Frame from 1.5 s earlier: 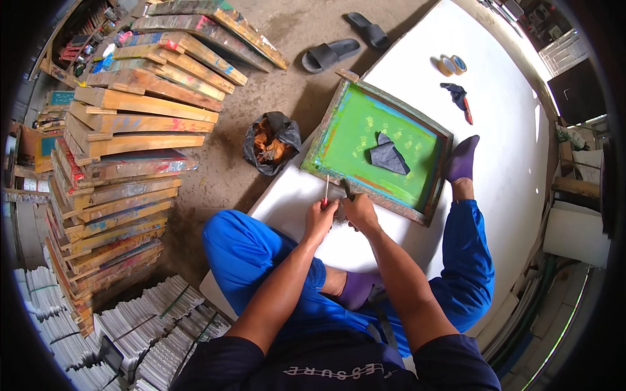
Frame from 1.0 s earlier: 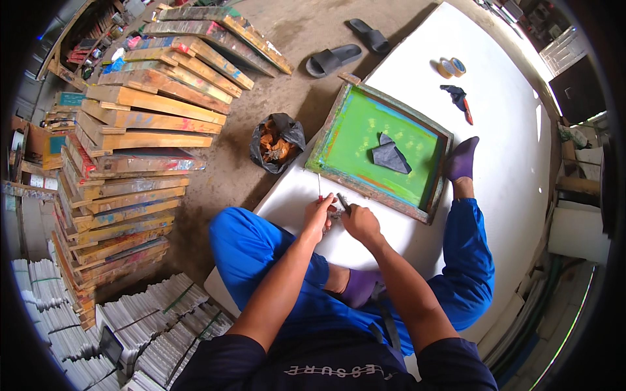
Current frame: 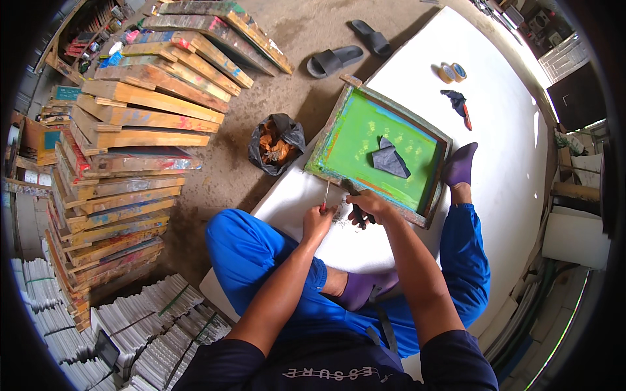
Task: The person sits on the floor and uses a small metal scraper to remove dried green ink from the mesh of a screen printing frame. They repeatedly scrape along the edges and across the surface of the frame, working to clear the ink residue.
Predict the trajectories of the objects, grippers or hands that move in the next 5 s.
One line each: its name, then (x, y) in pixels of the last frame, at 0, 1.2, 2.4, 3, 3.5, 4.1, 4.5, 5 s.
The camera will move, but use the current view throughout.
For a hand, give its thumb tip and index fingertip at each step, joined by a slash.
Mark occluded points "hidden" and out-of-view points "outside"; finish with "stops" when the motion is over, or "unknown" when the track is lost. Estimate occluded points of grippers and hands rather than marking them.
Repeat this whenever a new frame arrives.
red-handled screwdriver: (325, 201) (316, 204) (320, 198) (312, 195) (312, 196) (319, 200) (320, 198) (306, 199)
black pliers: (355, 203) (346, 216) (345, 198) (342, 194) (336, 219) (348, 202) (346, 196) (343, 193)
left hand: (335, 206)/(327, 216) (329, 209)/(320, 218) (332, 200)/(326, 211) (323, 197)/(319, 208) (326, 200)/(327, 204) (330, 203)/(322, 212) (331, 200)/(324, 211) (319, 198)/(320, 205)
right hand: (348, 197)/(350, 207) (338, 216)/(338, 222) (341, 201)/(343, 211) (340, 200)/(342, 207) (332, 231)/(340, 232) (338, 198)/(342, 205) (343, 202)/(343, 212) (340, 201)/(344, 205)

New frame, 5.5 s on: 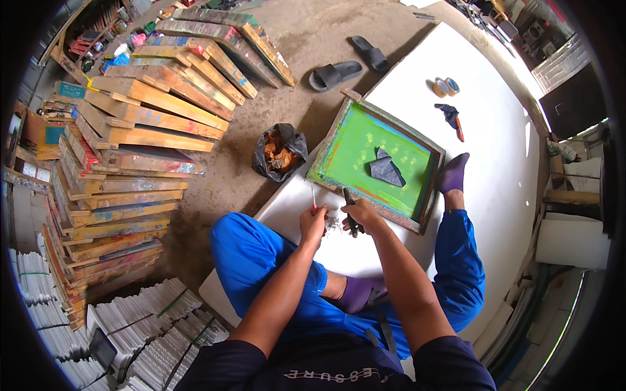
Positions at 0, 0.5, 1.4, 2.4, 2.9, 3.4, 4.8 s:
red-handled screwdriver: (314, 204) (323, 202) (326, 204) (320, 203) (325, 202) (327, 203) (312, 204)
black pliers: (350, 208) (354, 211) (349, 232) (348, 218) (350, 209) (351, 211) (339, 227)
left hand: (326, 204)/(326, 212) (334, 204)/(334, 211) (337, 210)/(340, 213) (330, 205)/(328, 215) (335, 205)/(334, 217) (337, 204)/(334, 217) (327, 207)/(326, 212)
right hand: (342, 209)/(345, 213) (346, 214)/(346, 213) (348, 238)/(338, 232) (341, 219)/(341, 223) (345, 209)/(344, 213) (345, 209)/(345, 217) (336, 235)/(338, 237)

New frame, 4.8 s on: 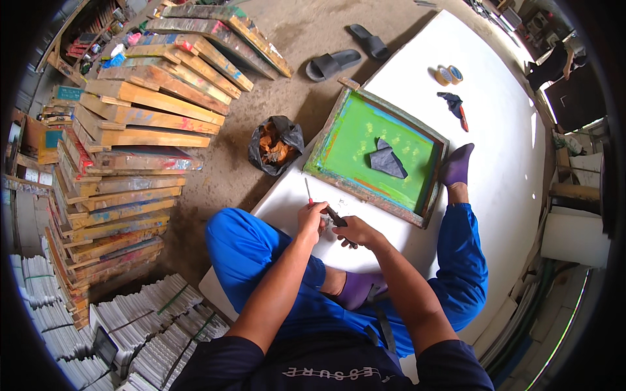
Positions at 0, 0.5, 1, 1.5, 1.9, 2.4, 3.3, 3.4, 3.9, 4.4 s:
red-handled screwdriver: (310, 197) (320, 201) (322, 199) (323, 198) (324, 198) (319, 197) (318, 195) (318, 194) (318, 192) (310, 193)
black pliers: (338, 221) (349, 203) (346, 205) (351, 202) (346, 196) (342, 191) (341, 202) (343, 201) (344, 198) (342, 195)
right hand: (335, 229)/(338, 232) (341, 201)/(341, 205) (342, 202)/(340, 206) (345, 196)/(342, 205) (342, 200)/(344, 208) (341, 199)/(347, 205) (336, 198)/(333, 204) (337, 198)/(334, 204) (338, 200)/(339, 209) (342, 206)/(348, 208)

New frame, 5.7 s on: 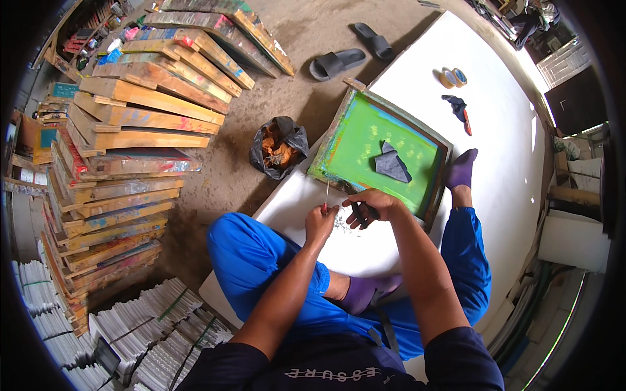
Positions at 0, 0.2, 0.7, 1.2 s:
black pliers: (357, 203) (358, 204) (351, 203) (345, 196)

